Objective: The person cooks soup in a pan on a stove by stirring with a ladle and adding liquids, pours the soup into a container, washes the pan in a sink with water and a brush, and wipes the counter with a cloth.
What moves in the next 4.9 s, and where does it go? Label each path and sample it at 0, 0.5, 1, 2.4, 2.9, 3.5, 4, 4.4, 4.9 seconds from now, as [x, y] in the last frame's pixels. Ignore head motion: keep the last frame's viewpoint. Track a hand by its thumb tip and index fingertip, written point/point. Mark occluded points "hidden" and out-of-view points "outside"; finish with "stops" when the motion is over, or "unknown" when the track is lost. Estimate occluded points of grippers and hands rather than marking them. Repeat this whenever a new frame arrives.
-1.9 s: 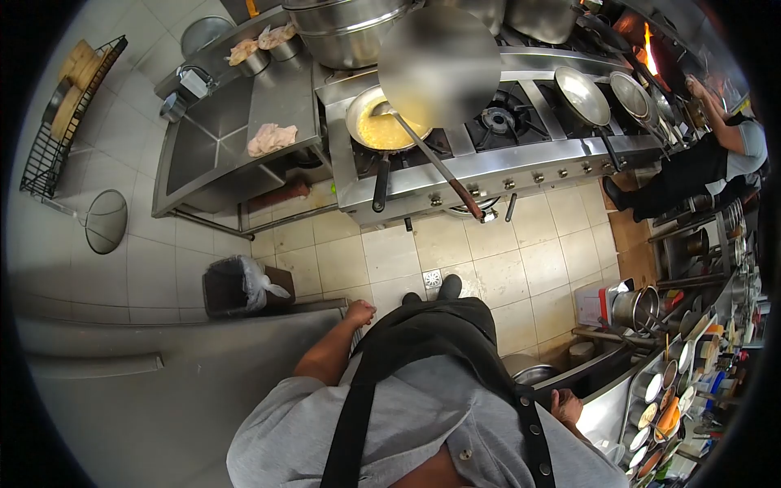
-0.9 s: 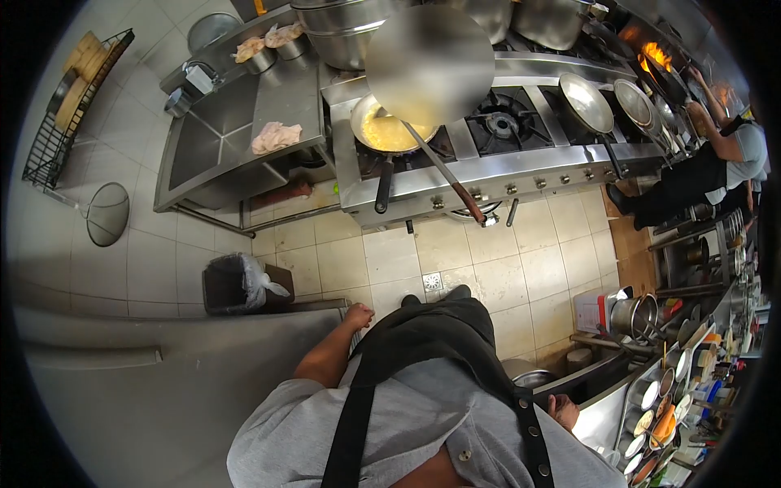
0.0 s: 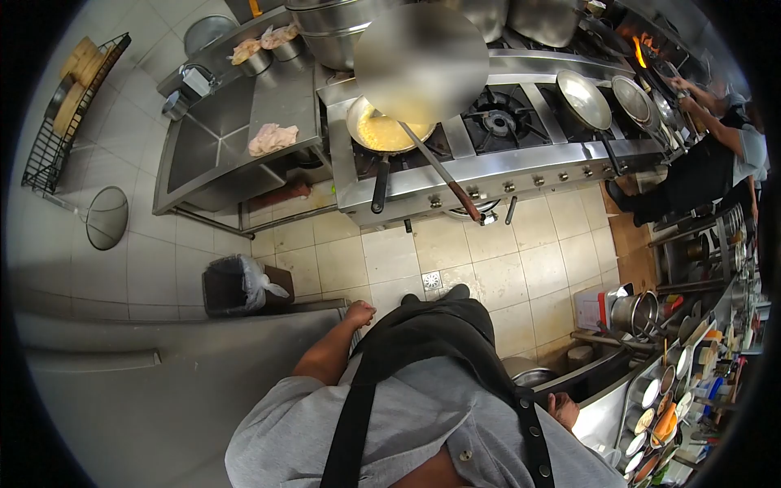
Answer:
metal frying pan with black handle: [387, 131] [387, 131] [387, 131] [390, 122] [392, 120] [391, 121] [385, 114] stops
long metal ladle with wooden grip: [425, 151] [425, 151] [425, 151] [416, 146] [417, 129] [439, 138] [445, 131] [441, 151] [431, 119]
left hand: [375, 309]/[373, 312] [375, 309]/[372, 312] [375, 308]/[372, 310] [391, 196]/[377, 194] [388, 196]/[380, 195] [392, 194]/[383, 198] [392, 188]/[387, 195] [392, 187]/[387, 196] [369, 200]/[371, 213]
right hand: [552, 395]/[557, 400] [553, 396]/[556, 401] [552, 395]/[556, 400] [444, 191]/[450, 174] [463, 161]/[458, 146] [507, 162]/[495, 141] [465, 164]/[464, 155] [461, 199]/[463, 189] [452, 155]/[454, 143]

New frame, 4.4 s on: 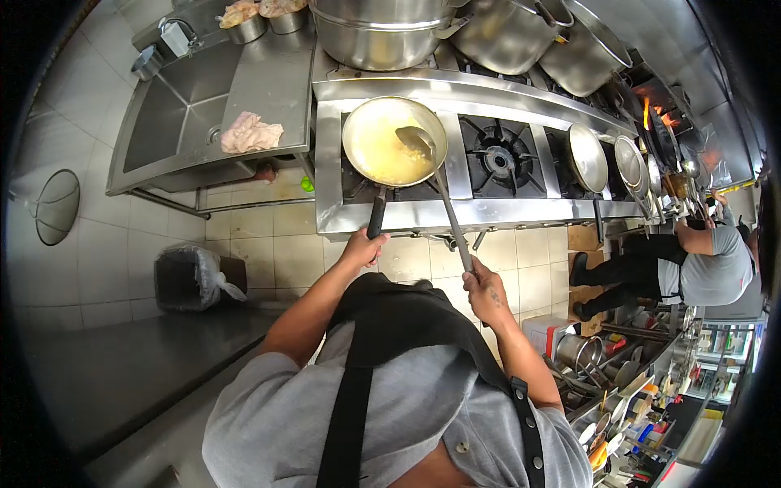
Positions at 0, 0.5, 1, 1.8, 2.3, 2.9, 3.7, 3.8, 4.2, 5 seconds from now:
long metal ladle with wooden grip: [444, 195] [437, 151] [429, 187] [432, 215] [445, 179] [423, 194] [428, 159] [431, 167] [441, 185] [445, 168]
left hand: [389, 233]/[380, 240] [359, 240]/[358, 252] [347, 257]/[344, 267] [330, 286]/[325, 291] [368, 229]/[379, 238] [361, 214]/[382, 233] [371, 226]/[381, 235] [372, 227]/[380, 235] [373, 226]/[380, 234] [355, 238]/[376, 246]
right hand: [468, 276]/[469, 261] [464, 217]/[467, 202] [494, 249]/[485, 222] [483, 287]/[478, 269] [478, 254]/[481, 238] [445, 260]/[450, 246] [479, 216]/[478, 198] [479, 223]/[480, 201] [496, 238]/[496, 224] [485, 220]/[487, 213]

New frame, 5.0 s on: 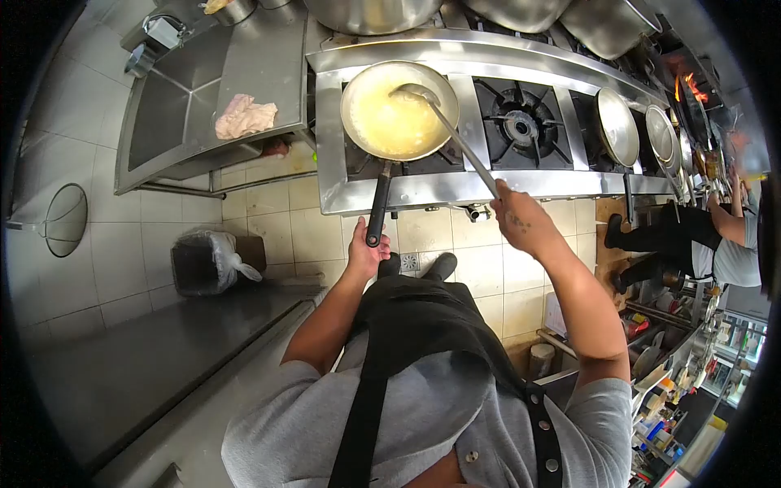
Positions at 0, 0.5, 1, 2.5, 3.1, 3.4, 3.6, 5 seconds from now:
metal frying pan with black handle: [398, 115] [402, 113] [402, 113] [483, 169] [574, 402] [568, 453] [566, 460] [579, 454]
long metal ladle with wooden grip: [458, 138] [461, 170] [477, 159] [519, 321] outside outside outside outside
left hand: [359, 219]/[382, 227] [418, 216]/[426, 220] [421, 213]/[424, 210] [406, 278]/[410, 270] [497, 442]/[502, 437] [504, 479]/[510, 475] [508, 485]/[514, 481] [529, 483]/[533, 480]
right hand: [498, 203]/[502, 194] [505, 247]/[507, 227] [523, 241]/[525, 220] [489, 355]/[484, 353] outside outside outside outside

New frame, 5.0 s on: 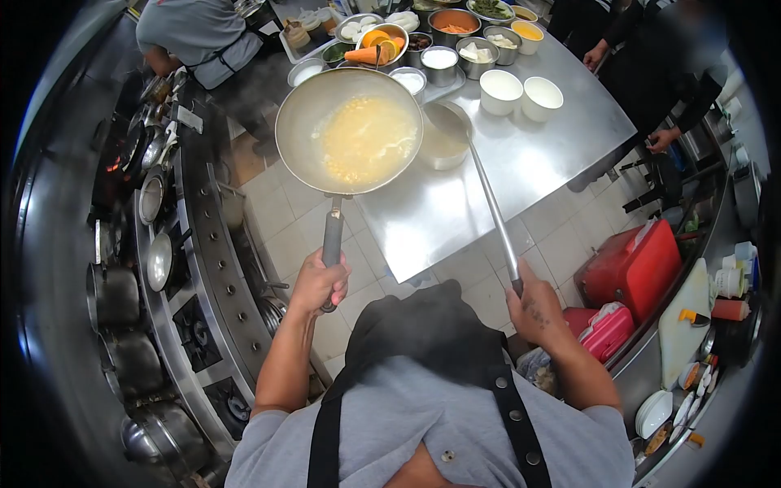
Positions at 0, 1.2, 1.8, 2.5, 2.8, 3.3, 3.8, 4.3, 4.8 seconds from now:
metal frying pan with black handle: [349, 134] [376, 97] [387, 84] [407, 74] [348, 81] [155, 298] [192, 454] outside outside
long metal ladle with wooden grip: [486, 185] [505, 163] [495, 157] [523, 174] [476, 150] [189, 301] [186, 445] outside outside
left hand: [347, 268]/[341, 262] [362, 229]/[355, 227] [348, 222]/[342, 222] [345, 221]/[338, 214] [356, 232]/[356, 224] [240, 383]/[236, 378] [228, 448]/[230, 451] outside outside
right hand: [511, 291]/[516, 271] [532, 272]/[535, 238] [531, 259]/[537, 223] [602, 269]/[595, 237] [526, 278]/[528, 239] [278, 365]/[269, 332] [213, 446]/[213, 442] [216, 479]/[217, 481] outside

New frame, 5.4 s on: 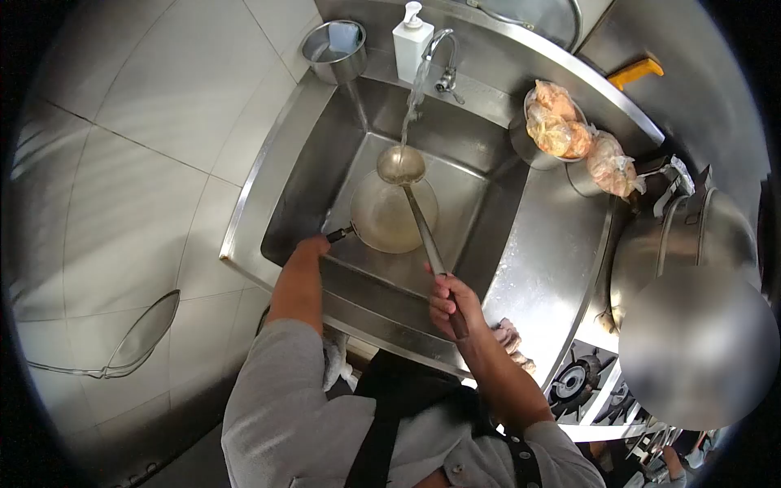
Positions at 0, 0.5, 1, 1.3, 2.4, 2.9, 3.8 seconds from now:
long metal ladle with wooden grip: [422, 226] [436, 244] [478, 217] [473, 195] [423, 230] [434, 188] [490, 274]
left hand: [324, 245]/[319, 242] [334, 226]/[331, 218] [355, 214]/[352, 191] [420, 134]/[425, 113] [419, 142]/[413, 135] [418, 121]/[410, 110] [365, 183]/[365, 187]
right hand: [442, 277]/[430, 267] [452, 282]/[440, 276] [519, 301]/[518, 265] [532, 295]/[528, 257] [409, 277]/[406, 280] [443, 284]/[435, 266] [528, 364]/[530, 334]

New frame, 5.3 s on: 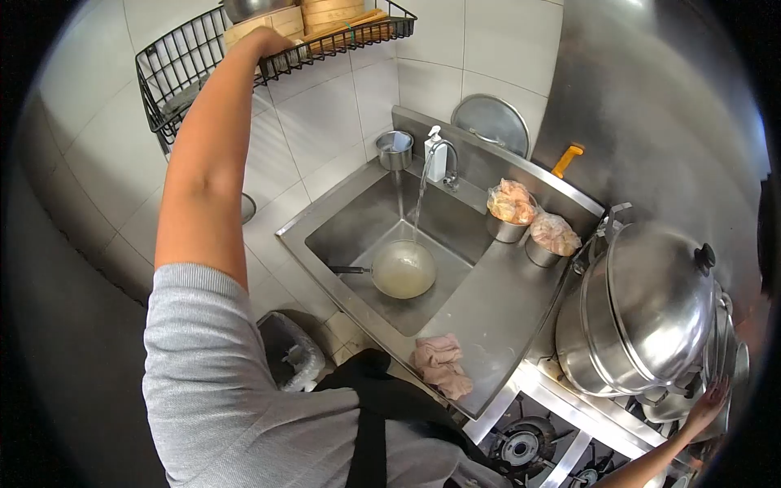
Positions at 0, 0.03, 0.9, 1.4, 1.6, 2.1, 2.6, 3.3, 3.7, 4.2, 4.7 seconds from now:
bamboo wok brush: [327, 34] [328, 33] [401, 144] [408, 265] [388, 277] [391, 265] [395, 270] [406, 264] [383, 270] stops
left hand: [289, 46]/[278, 44] [288, 50]/[276, 49] [384, 174]/[352, 142] [365, 258]/[366, 249] [354, 273]/[355, 268] [350, 267]/[350, 264] [343, 266]/[344, 266] [346, 264]/[348, 265] [345, 274]/[343, 275] stops
right hand: [716, 385]/[727, 377] [712, 387]/[723, 379] [442, 240]/[436, 229] [392, 285]/[401, 287] [384, 294]/[396, 292] [393, 282]/[402, 269] [393, 286]/[395, 277] [402, 283]/[408, 271] [386, 282]/[397, 276] [380, 273]/[388, 269] [374, 270]/[386, 270]

